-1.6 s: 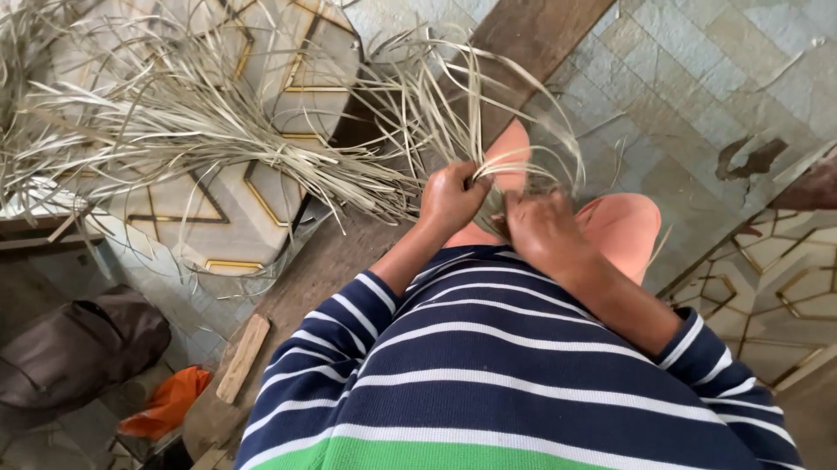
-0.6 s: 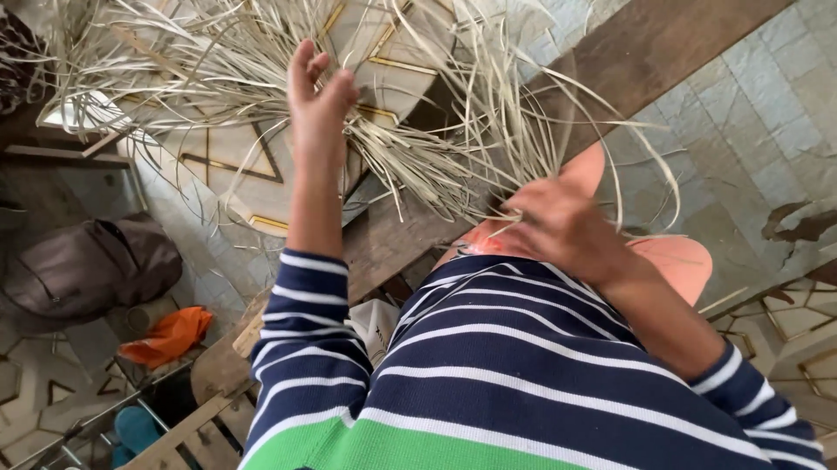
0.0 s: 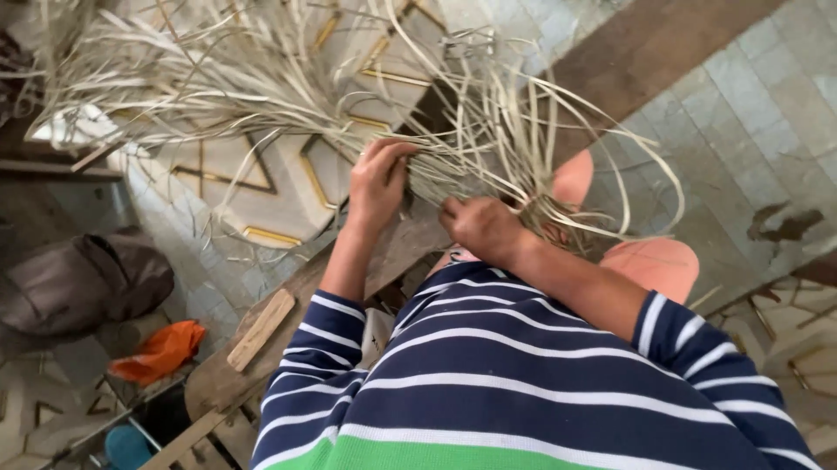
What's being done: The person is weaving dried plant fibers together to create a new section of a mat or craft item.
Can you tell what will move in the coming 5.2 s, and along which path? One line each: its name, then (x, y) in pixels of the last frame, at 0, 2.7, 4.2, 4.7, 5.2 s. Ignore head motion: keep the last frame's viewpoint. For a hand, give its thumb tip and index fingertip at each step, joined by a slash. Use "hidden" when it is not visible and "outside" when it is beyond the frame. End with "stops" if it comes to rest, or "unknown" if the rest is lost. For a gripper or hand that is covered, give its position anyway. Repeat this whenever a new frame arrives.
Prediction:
left hand: (406, 161)/(418, 151) (595, 273)/(589, 270) (588, 281)/(589, 274) (578, 278)/(585, 270) (421, 137)/(428, 131)

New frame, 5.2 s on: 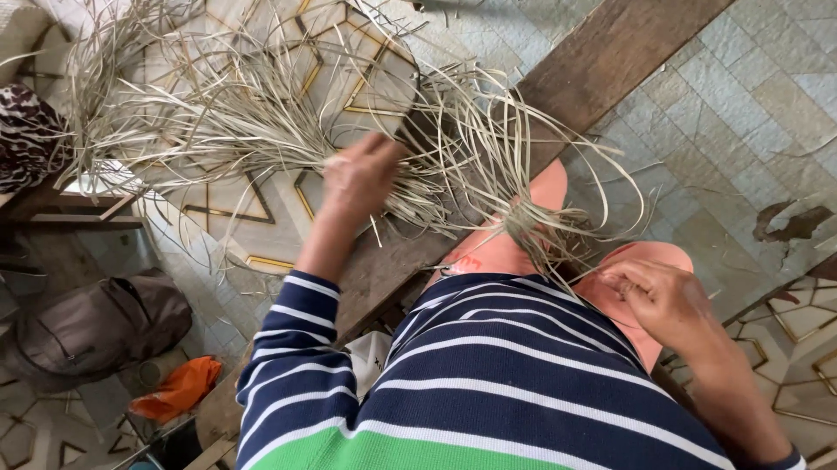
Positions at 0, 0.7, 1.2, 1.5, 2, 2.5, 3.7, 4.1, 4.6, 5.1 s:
left hand: (395, 152)/(402, 145) (512, 192)/(502, 193) (507, 209)/(503, 209) (501, 206)/(506, 202) (506, 208)/(507, 201) (510, 219)/(508, 210) (514, 221)/(518, 216) (480, 209)/(481, 212) (473, 187)/(491, 178) (508, 223)/(513, 217)
right hand: (614, 284)/(605, 273) (547, 197)/(545, 192) (528, 206)/(528, 197) (523, 207)/(527, 198) (527, 208)/(527, 200) (526, 212)/(529, 204) (536, 218)/(526, 213) stops

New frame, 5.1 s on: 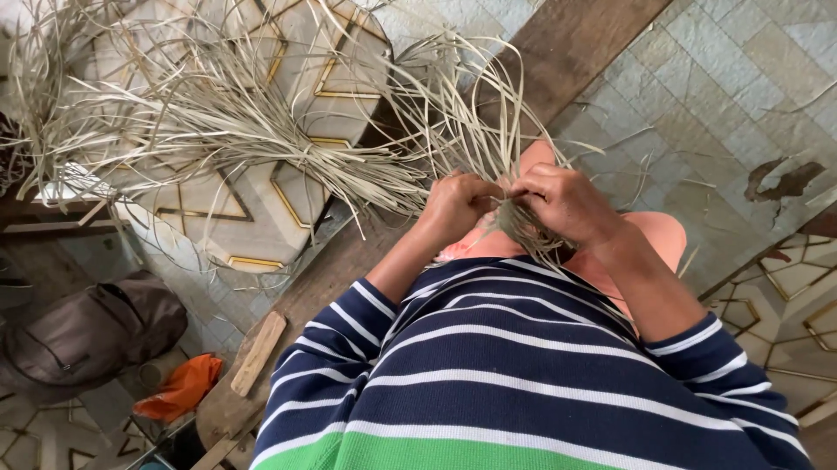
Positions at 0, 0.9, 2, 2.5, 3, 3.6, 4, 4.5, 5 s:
left hand: (494, 205)/(498, 199) (493, 203)/(496, 198) (502, 216)/(498, 216) (498, 214)/(495, 217) (497, 215)/(498, 210) (500, 212)/(501, 207) (495, 204)/(496, 205) (497, 207)/(489, 212) (494, 199)/(491, 195)
right hand: (520, 198)/(512, 196) (514, 197)/(509, 199) (505, 216)/(513, 204) (490, 198)/(498, 192) (509, 220)/(519, 216) (524, 222)/(527, 211) (512, 210)/(515, 197) (504, 199)/(506, 195) (509, 194)/(509, 192)

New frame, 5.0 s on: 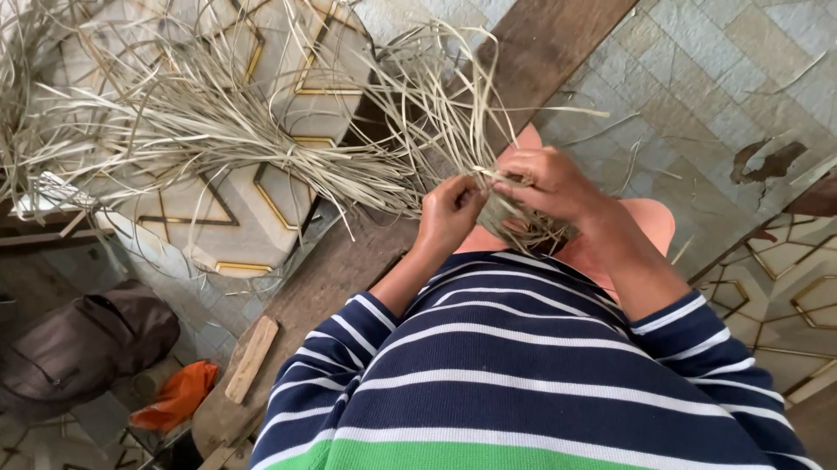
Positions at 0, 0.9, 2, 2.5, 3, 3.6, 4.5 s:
partly woven fiber piece: (498, 209) (498, 212) (492, 210) (495, 210) (480, 203) (494, 199) (493, 204)
left hand: (481, 194)/(478, 189) (482, 195)/(478, 193) (481, 196)/(479, 193) (475, 197)/(461, 207) (472, 187)/(463, 191) (484, 191)/(476, 187) (486, 195)/(473, 193)
right hand: (495, 188)/(496, 186) (481, 189)/(489, 181) (496, 206)/(502, 204) (485, 199)/(504, 186) (486, 226)/(503, 228) (821, 120)/(801, 108) (495, 204)/(493, 185)

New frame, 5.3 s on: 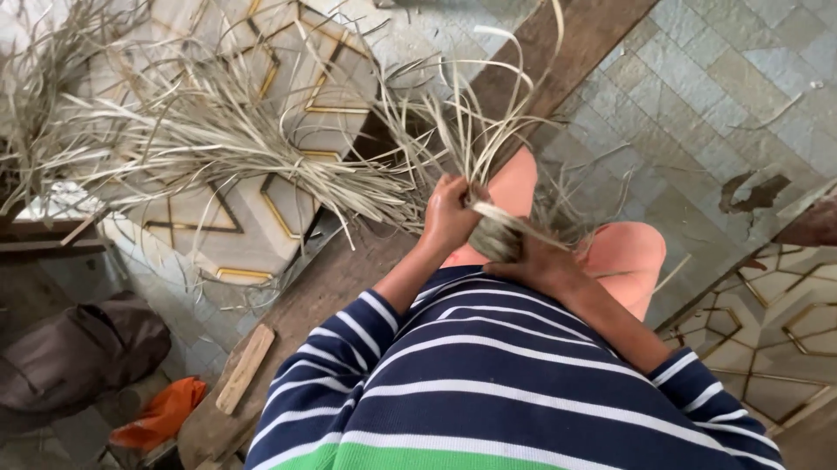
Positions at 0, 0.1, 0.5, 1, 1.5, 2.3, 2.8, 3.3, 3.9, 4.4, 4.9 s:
partly woven fiber piece: (494, 235) (485, 222) (486, 204) (482, 205) (473, 211) (477, 192) stops
long dried fiber strip: hidden hidden hidden hidden hidden hidden hidden (357, 187) (479, 198) (548, 233) (471, 204)
left hand: (490, 204)/(478, 195) (470, 167)/(459, 161) (254, 46)/(258, 37) (325, 99)/(285, 67) (488, 222)/(492, 220) (427, 240)/(447, 213) (321, 217)/(331, 209) (300, 204)/(315, 203) (310, 171)/(298, 152) (522, 261)/(542, 229) (487, 239)/(491, 243)
right hand: (483, 271)/(508, 231) (496, 264)/(515, 243) (518, 231)/(524, 218) (523, 241)/(528, 230) (622, 204)/(614, 198) (563, 215)/(547, 194) (412, 222)/(403, 219) (373, 195)/(376, 188) (562, 252)/(570, 251) (548, 273)/(543, 257) (707, 185)/(699, 189)

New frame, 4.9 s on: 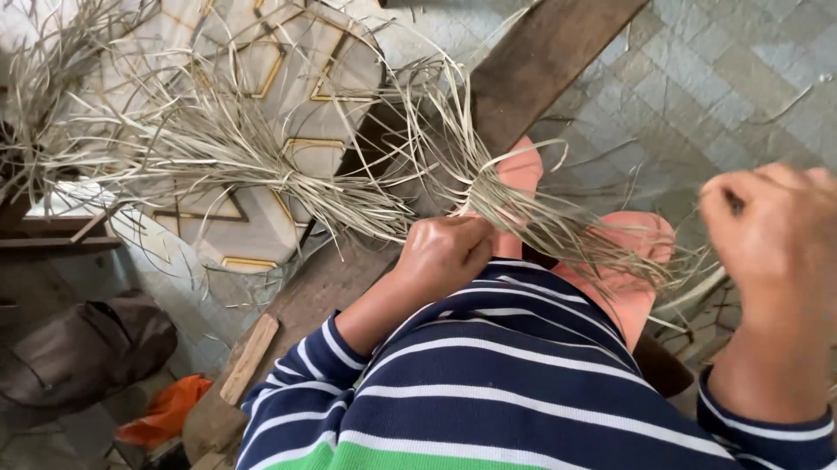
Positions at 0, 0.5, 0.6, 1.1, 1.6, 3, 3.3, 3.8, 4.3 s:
partly woven fiber piece: (489, 197) (501, 204) (504, 209) (496, 213) (495, 212) (493, 210) (494, 213) (498, 213) (501, 215)
long dried fiber strip: (468, 206) (433, 180) (358, 133) hidden hidden hidden hidden hidden hidden
left hand: (484, 242)/(488, 246) (443, 209)/(442, 212) (402, 182)/(403, 181) (475, 198)/(483, 193) (474, 196)/(479, 193) (481, 202)/(478, 194) (481, 199)/(481, 197) (480, 202)/(484, 195) (487, 194)/(490, 191)
right hand: (712, 188)/(704, 192) (521, 214)/(524, 211) (526, 197)/(533, 199) (495, 190)/(500, 187) (493, 192)/(496, 184) (482, 189)/(491, 184) (478, 191)/(489, 179) (496, 221)/(498, 220) (518, 196)/(518, 193)

